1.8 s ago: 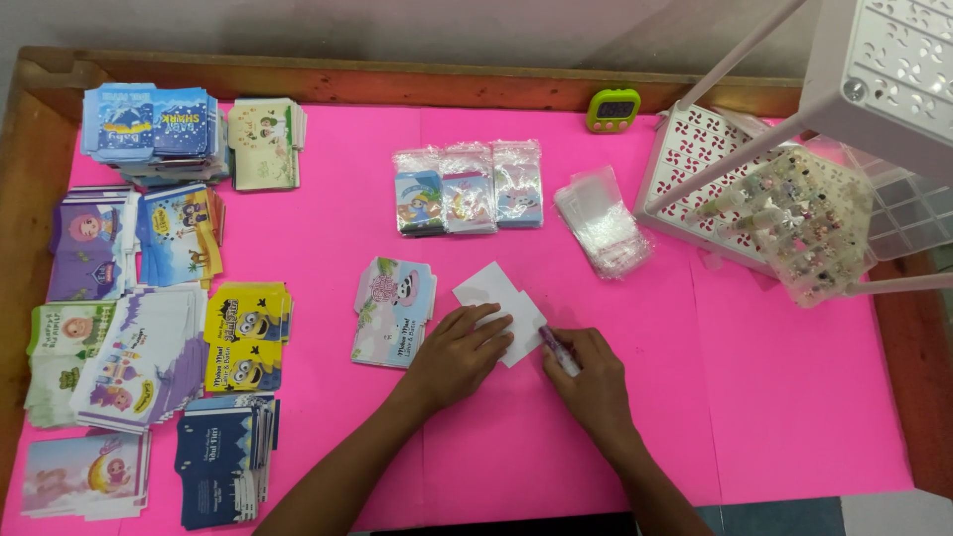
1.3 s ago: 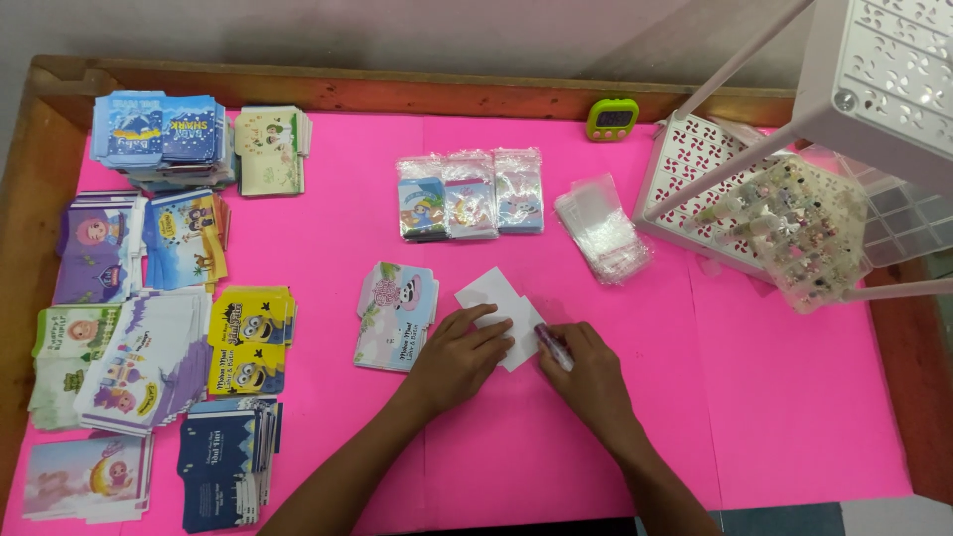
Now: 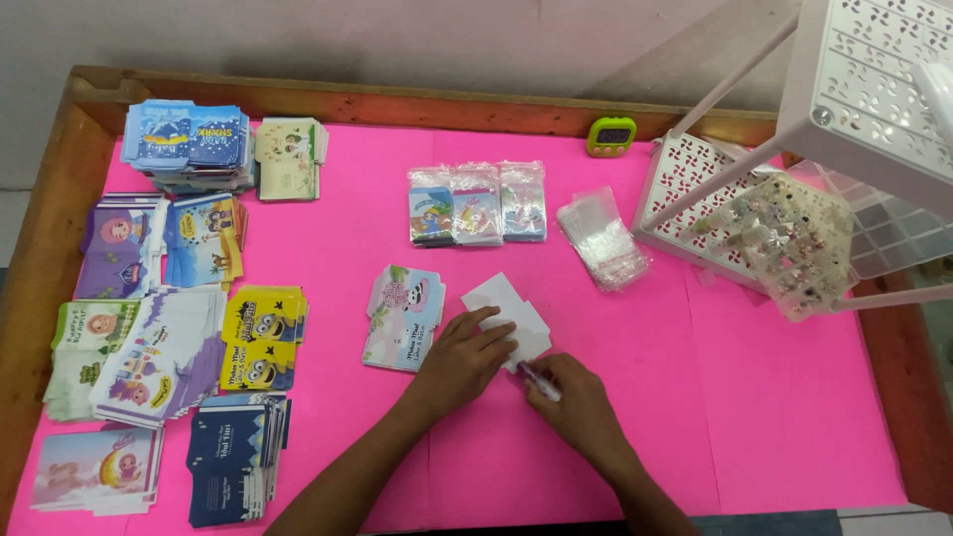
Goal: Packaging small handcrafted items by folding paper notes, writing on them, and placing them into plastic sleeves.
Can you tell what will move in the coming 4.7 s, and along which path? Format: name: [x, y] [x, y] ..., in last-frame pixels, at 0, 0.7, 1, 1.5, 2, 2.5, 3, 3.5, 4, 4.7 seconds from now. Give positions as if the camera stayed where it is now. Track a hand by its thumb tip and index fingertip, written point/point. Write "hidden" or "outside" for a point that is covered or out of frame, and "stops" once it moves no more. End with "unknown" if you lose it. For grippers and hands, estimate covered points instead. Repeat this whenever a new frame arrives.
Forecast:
purple glue stick: [539, 383] [553, 344] [549, 333] [552, 341] [551, 370] [557, 351] [552, 335] [558, 355] [551, 365] [548, 329]
right hand: [528, 387]/[529, 371] [535, 346]/[546, 331] [531, 334]/[542, 320] [539, 341]/[545, 326] [542, 374]/[542, 358] [539, 352]/[550, 338] [537, 334]/[545, 321] [542, 356]/[552, 342] [541, 370]/[543, 356] [530, 331]/[542, 318]

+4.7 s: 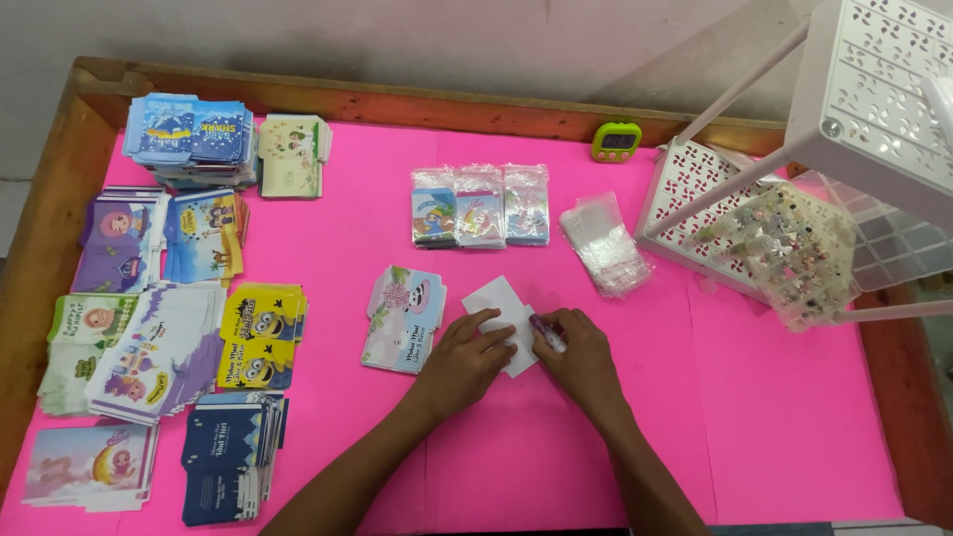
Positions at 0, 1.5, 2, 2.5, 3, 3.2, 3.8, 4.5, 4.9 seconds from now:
purple glue stick: [548, 333] [549, 340] [543, 326] [545, 376] [667, 296] [676, 298] [661, 299] stops
left hand: [508, 356]/[514, 349] [508, 356]/[516, 349] [507, 357]/[517, 349] [509, 355]/[514, 347] [499, 357]/[525, 341] [499, 357]/[524, 342] [526, 376]/[531, 340] [516, 362]/[527, 333] [516, 359]/[528, 347]
right hand: [530, 335]/[542, 322] [534, 343]/[545, 330] [528, 328]/[540, 318] [538, 379]/[543, 366] [661, 301]/[669, 290] [665, 303]/[681, 289] [668, 325]/[732, 303] [548, 356]/[547, 349] [544, 348]/[549, 343]

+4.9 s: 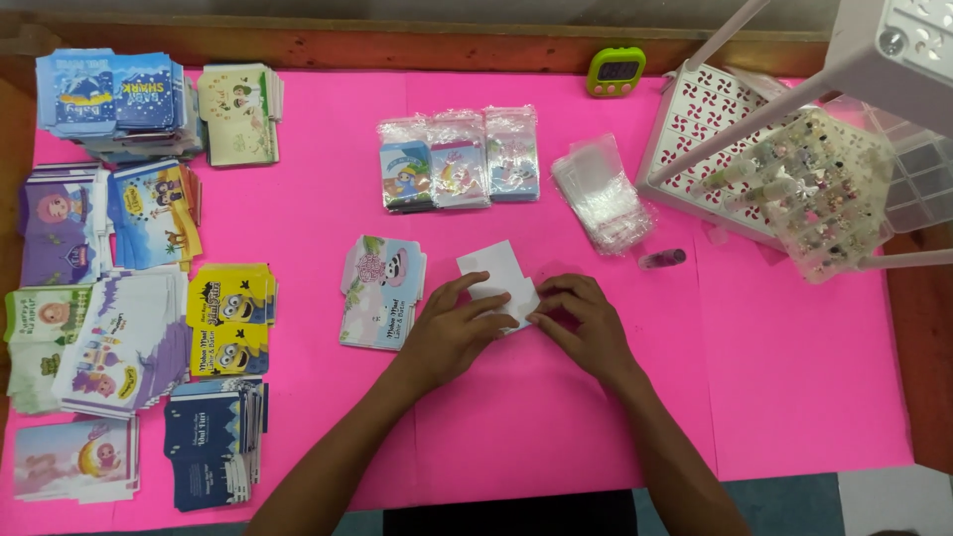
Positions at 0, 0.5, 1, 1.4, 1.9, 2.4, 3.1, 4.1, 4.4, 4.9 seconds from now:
left hand: [503, 333]/[515, 319] [499, 332]/[508, 328] [497, 332]/[507, 329] [496, 334]/[509, 331] [497, 333]/[509, 330] [492, 335]/[507, 332] [478, 338]/[503, 331] [479, 337]/[499, 317] [479, 339]/[504, 322] [491, 340]/[515, 334]
right hand: [533, 318]/[539, 312] [531, 316]/[538, 310] [540, 306]/[542, 296] [536, 313]/[539, 296] [523, 321]/[534, 293] [533, 318]/[539, 291] [519, 335]/[523, 348] [509, 341]/[522, 356] [522, 333]/[534, 348] [532, 322]/[541, 340]

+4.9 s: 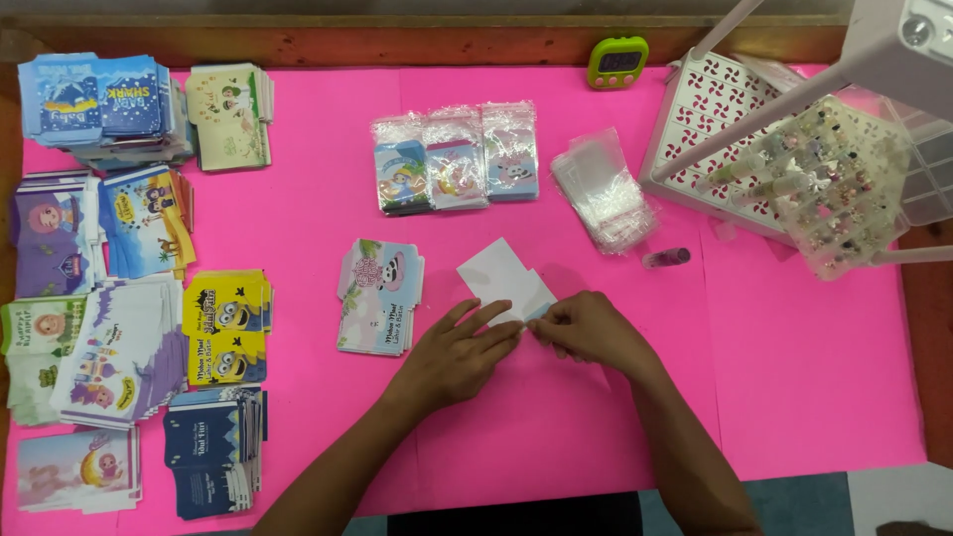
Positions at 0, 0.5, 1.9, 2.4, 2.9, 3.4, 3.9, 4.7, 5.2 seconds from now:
small paper envelope, pastel print with white inside: [505, 286] [506, 285] [507, 288] [508, 290] [494, 317] stops
left hand: [493, 347]/[517, 340] [494, 347]/[517, 339] [498, 352]/[511, 344] [495, 346]/[520, 331] [507, 357]/[515, 335] [503, 312]/[507, 289] [501, 314]/[507, 299] [500, 313]/[506, 297] [487, 317]/[507, 298]
right hand: [535, 328]/[544, 345] [553, 321]/[563, 337] [564, 311]/[575, 326] [553, 314]/[562, 331] [534, 315]/[535, 268] [533, 316]/[528, 283] [546, 304]/[532, 289] [561, 302]/[532, 293] [560, 301]/[528, 291]

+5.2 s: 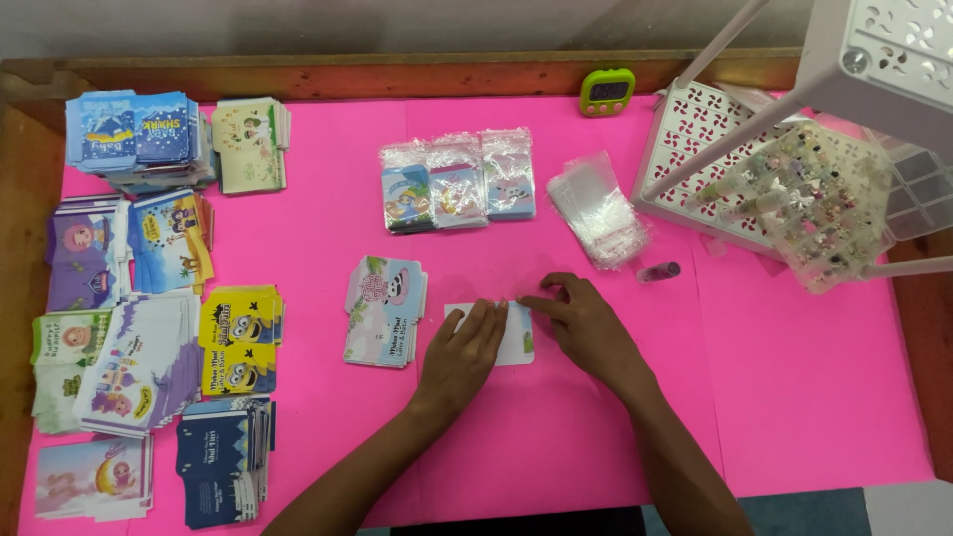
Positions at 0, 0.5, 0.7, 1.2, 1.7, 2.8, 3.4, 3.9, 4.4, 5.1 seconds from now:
small paper envelope, pastel print with white inside: [490, 332] [489, 332] [488, 332] [488, 334] [488, 331] [487, 335] [550, 247] [540, 262] [538, 256] [529, 256]
left hand: [485, 327]/[505, 310] [485, 333]/[503, 314] [491, 334]/[502, 316] [492, 328]/[500, 316] [487, 331]/[502, 310] [491, 325]/[496, 302] [505, 323]/[478, 291] [513, 296]/[508, 301] [513, 298]/[506, 305] [507, 293]/[509, 285]
right hand: [556, 313]/[525, 303] [538, 299]/[523, 285] [502, 298]/[514, 319] [498, 305]/[512, 319] [531, 302]/[544, 316] [523, 321]/[523, 304] [528, 288]/[534, 278] [527, 295]/[523, 305] [541, 280]/[523, 290] [529, 281]/[521, 289]

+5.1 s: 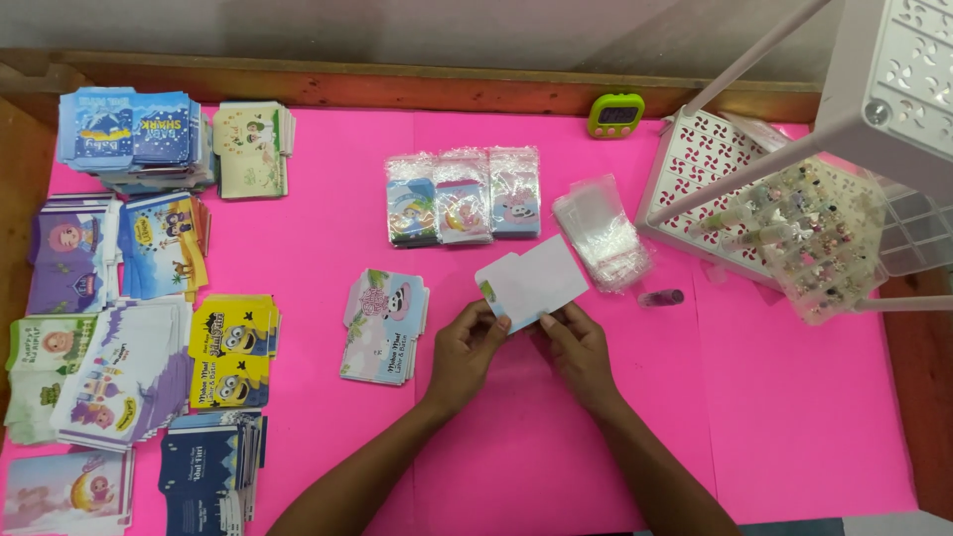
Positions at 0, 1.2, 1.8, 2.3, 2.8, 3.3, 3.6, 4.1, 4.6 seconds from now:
small paper envelope, pastel print with white inside: [533, 281] [511, 296] [535, 302] [528, 298] [526, 296] [533, 304] [533, 305] [538, 311] [539, 312]
left hand: [510, 317]/[511, 309] [515, 329]/[493, 285] [508, 321]/[521, 313] [509, 318]/[511, 315] [506, 316]/[510, 315] [507, 321]/[511, 317] [507, 323]/[511, 318] stops
right hand: [533, 307]/[524, 314] [519, 358]/[511, 297] [533, 317]/[539, 301] [528, 325]/[535, 294] [531, 328]/[539, 297] [532, 329]/[540, 314] [531, 328]/[541, 315] [534, 316]/[544, 318] [540, 307]/[545, 312]

